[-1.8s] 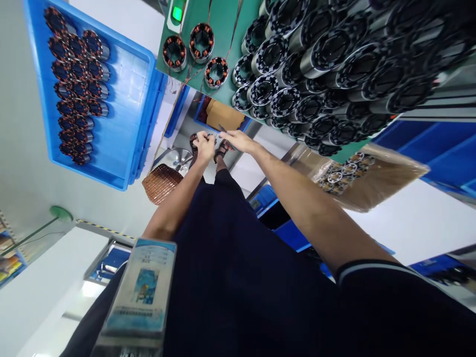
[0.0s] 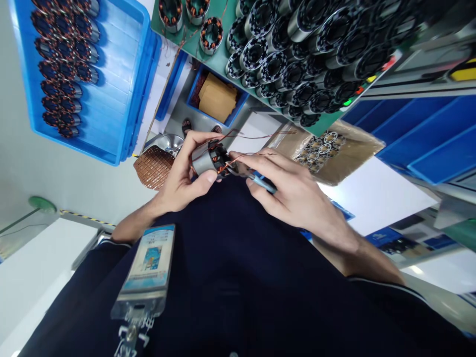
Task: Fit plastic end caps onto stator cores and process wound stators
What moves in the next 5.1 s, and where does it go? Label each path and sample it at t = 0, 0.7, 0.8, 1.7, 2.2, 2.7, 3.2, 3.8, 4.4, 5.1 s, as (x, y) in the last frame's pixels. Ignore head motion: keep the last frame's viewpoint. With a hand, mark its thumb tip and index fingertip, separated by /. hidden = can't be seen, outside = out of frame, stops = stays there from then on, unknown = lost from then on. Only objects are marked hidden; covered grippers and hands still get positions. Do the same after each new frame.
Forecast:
blue-handled wire cutters: (254, 177) (226, 140) (223, 129) (239, 163) (232, 125) (236, 166) (234, 165) (227, 119) (226, 128) (224, 136)
copper-wound stator: (210, 161) (206, 135) (205, 128) (200, 152) (193, 140) hidden hidden (173, 135) (94, 107) (75, 70)
left hand: (212, 186)/(219, 138) (210, 130)/(204, 125) (210, 120)/(202, 121) (201, 155)/(208, 130) (187, 130)/(187, 125) unknown
right hand: (249, 180)/(224, 154) (221, 145)/(212, 140) (221, 136)/(215, 136) (234, 166)/(213, 142) (228, 136)/(217, 120) (232, 165)/(204, 131) (232, 166)/(205, 139) (222, 130)/(218, 122) (218, 134)/(220, 126) (220, 142)/(221, 133)

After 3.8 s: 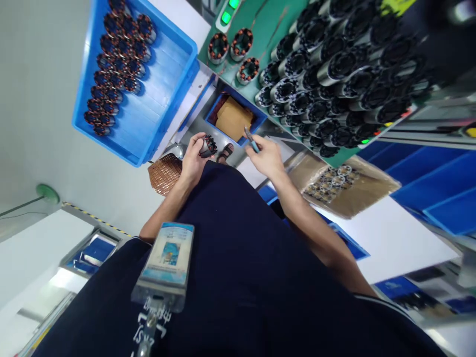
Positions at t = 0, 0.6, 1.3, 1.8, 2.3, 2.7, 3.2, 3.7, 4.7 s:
blue-handled wire cutters: (251, 140) (247, 148) (244, 155) (269, 167) (295, 168) (367, 190) (376, 168) (288, 202) (244, 160)
copper-wound stator: (207, 147) (132, 111) (127, 80) (126, 95) stops
copper-wound stator: (218, 48) (218, 48) (218, 48) (220, 42) (217, 64) (274, 172) (267, 166) (252, 147) (227, 151)
left hand: (202, 135)/(202, 136) (143, 120)/(139, 108) (153, 97)/(139, 83) (251, 30)/(235, 30) (247, 78)/(232, 49) (297, 196)/(294, 159) (276, 191)/(255, 167) (246, 172)/(250, 141) (228, 150)/(219, 150)
right hand: (245, 148)/(242, 141) (240, 152)/(241, 145) (239, 159)/(240, 151) (261, 169)/(262, 162) (289, 165)/(281, 157) (316, 175)/(303, 161) (302, 189)/(266, 175) (277, 205)/(263, 187) (232, 161)/(237, 173)

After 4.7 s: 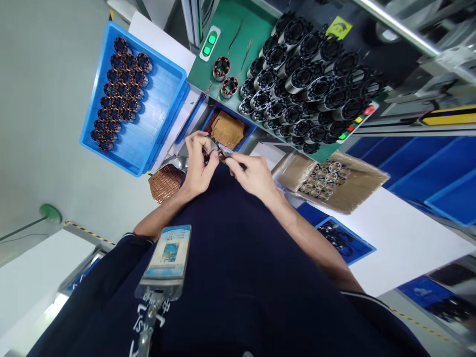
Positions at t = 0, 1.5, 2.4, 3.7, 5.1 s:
blue-handled wire cutters: (231, 159) (265, 165) (306, 161) (237, 143) (256, 174)
copper-wound stator: (216, 152) (231, 162) (228, 158) (213, 148) (223, 156)
left hand: (215, 150)/(209, 151) (227, 163)/(243, 145) (233, 170)/(235, 141) (216, 133)/(211, 136) (222, 162)/(227, 141)
right hand: (221, 160)/(227, 171) (238, 180)/(242, 175) (269, 172)/(262, 157) (235, 153)/(229, 150) (251, 177)/(234, 149)

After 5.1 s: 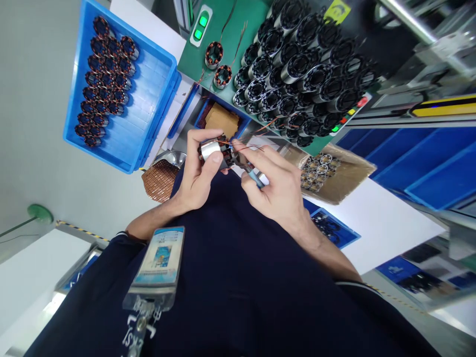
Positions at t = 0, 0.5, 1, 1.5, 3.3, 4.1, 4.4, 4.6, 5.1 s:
blue-handled wire cutters: (251, 171) (229, 141) (241, 153) (258, 162) (242, 160) (232, 153) (239, 157) (241, 158) (261, 175)
copper-wound stator: (216, 152) (215, 138) (209, 138) (225, 154) (123, 133) (112, 124) (110, 118) stops
left hand: (215, 159)/(219, 136) (216, 123)/(212, 127) (200, 127)/(205, 124) (213, 150)/(224, 141) (135, 137)/(124, 126) (123, 128)/(118, 125) (128, 120)/(118, 113) (157, 104)/(146, 97) (238, 78)/(224, 77)
right hand: (246, 173)/(227, 144) (226, 149)/(221, 151) (236, 160)/(229, 126) (252, 164)/(235, 127) (233, 162)/(238, 159) (225, 158)/(230, 155) (231, 162)/(236, 158) (232, 162)/(237, 159) (250, 174)/(254, 173)

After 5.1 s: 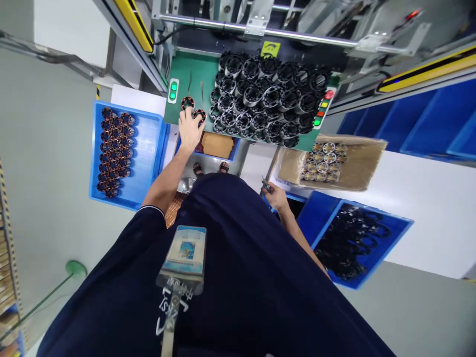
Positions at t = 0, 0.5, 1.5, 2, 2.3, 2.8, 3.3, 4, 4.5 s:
blue-handled wire cutters: (266, 185) (269, 147) (278, 177) (254, 201) (242, 197) (244, 201) (239, 200) (221, 167) (223, 155)
copper-wound stator: (199, 117) (219, 153) (227, 179) (200, 165) (201, 170) (203, 179) (202, 183) (209, 165) hidden
left hand: (212, 118)/(201, 121) (217, 149)/(211, 150) (223, 182)/(218, 171) (196, 179)/(188, 166) unknown
right hand: (254, 187)/(259, 185) (260, 151)/(250, 148) (232, 179)/(230, 174) (257, 211)/(229, 188) (248, 209)/(218, 188) (246, 211)/(216, 195) (243, 208)/(215, 195) (211, 162)/(222, 174) (214, 151)/(219, 158)

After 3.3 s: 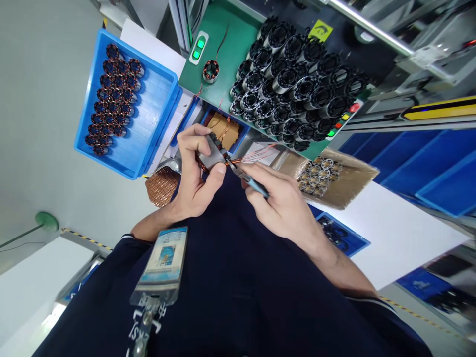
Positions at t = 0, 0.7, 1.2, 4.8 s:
blue-handled wire cutters: (248, 179) (227, 148) (229, 139) (252, 156)
copper-wound stator: (213, 153) (214, 145) hidden (222, 148)
left hand: (220, 171)/(209, 153) (223, 131)/(212, 138) unknown
right hand: (248, 189)/(224, 168) (218, 140)/(226, 156) (222, 132)/(225, 141) (246, 161)/(233, 130)

